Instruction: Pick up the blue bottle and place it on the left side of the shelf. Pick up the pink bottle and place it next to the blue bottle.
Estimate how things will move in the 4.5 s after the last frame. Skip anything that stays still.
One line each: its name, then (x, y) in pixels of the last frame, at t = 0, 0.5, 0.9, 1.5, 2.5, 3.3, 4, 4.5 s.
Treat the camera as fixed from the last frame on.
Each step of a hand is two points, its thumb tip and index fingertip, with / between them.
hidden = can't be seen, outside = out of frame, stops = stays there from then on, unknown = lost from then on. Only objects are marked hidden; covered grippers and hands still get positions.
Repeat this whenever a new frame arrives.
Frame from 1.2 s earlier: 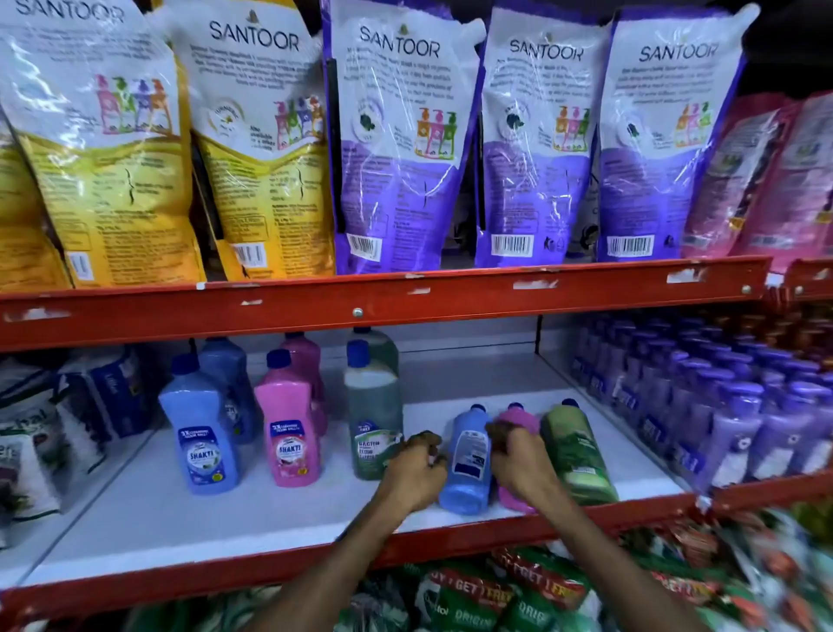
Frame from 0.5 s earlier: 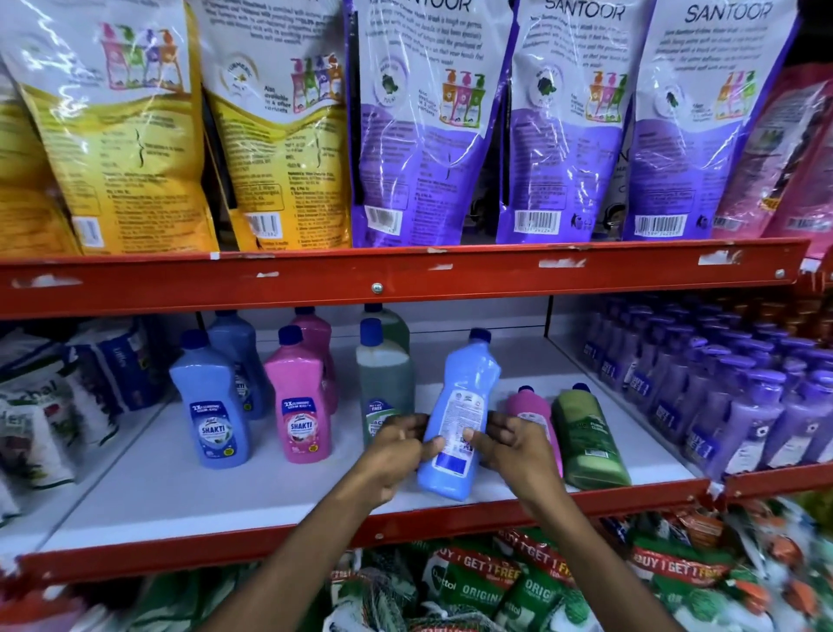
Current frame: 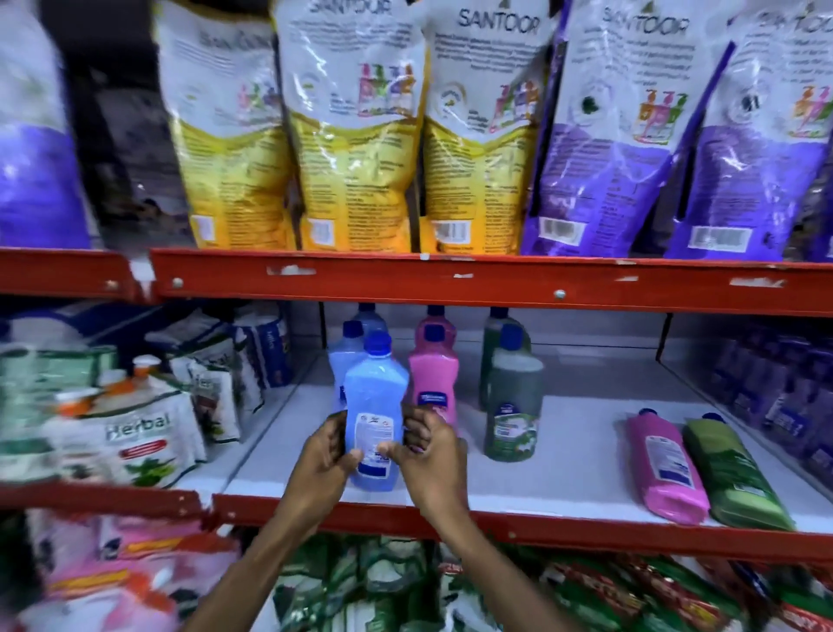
blue Shakti bottle: (375, 414) (346, 418) (346, 420) (340, 429) stops
pink Shakti bottle: (666, 466) (666, 466) (666, 466) (666, 466) (666, 462) (504, 416) (433, 428) (435, 425)
left hand: (366, 450)/(367, 418) (321, 460)/(325, 452) (339, 463)/(327, 426) (339, 470)/(309, 422) (667, 457)/(655, 472) (488, 455)/(498, 425) (402, 467)/(414, 457) (422, 470)/(409, 442)
right hand: (383, 451)/(394, 414) (370, 444)/(374, 418) (360, 459)/(362, 426) (365, 467)/(379, 421) (701, 495)/(694, 508) (534, 445)/(533, 420) (440, 478)/(446, 440) (459, 461)/(447, 432)

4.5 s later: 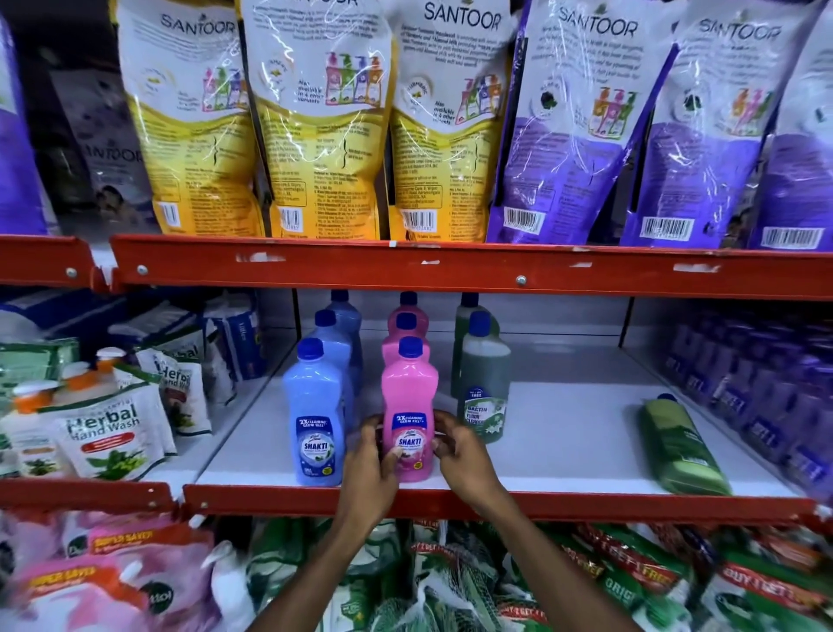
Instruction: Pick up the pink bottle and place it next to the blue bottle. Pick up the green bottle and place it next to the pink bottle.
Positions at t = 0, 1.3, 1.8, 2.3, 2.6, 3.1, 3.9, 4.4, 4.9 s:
green bottle with blue cap: (682, 446) (677, 443) (626, 410) (499, 413) (500, 413) (493, 410) (499, 410) (499, 406) (499, 416)
left hand: (397, 454)/(384, 427) (673, 447)/(649, 442) (609, 456)/(609, 412) (479, 458)/(477, 418) (478, 458)/(492, 449) (492, 450)/(469, 420) (436, 462)/(376, 429) (441, 456)/(389, 427) (357, 461)/(290, 431)
right hand: (433, 444)/(422, 417) (703, 452)/(712, 460) (637, 446)/(648, 418) (515, 447)/(526, 411) (516, 448)/(518, 412) (523, 443)/(509, 415) (465, 464)/(527, 412) (458, 456)/(514, 420) (392, 466)/(451, 417)

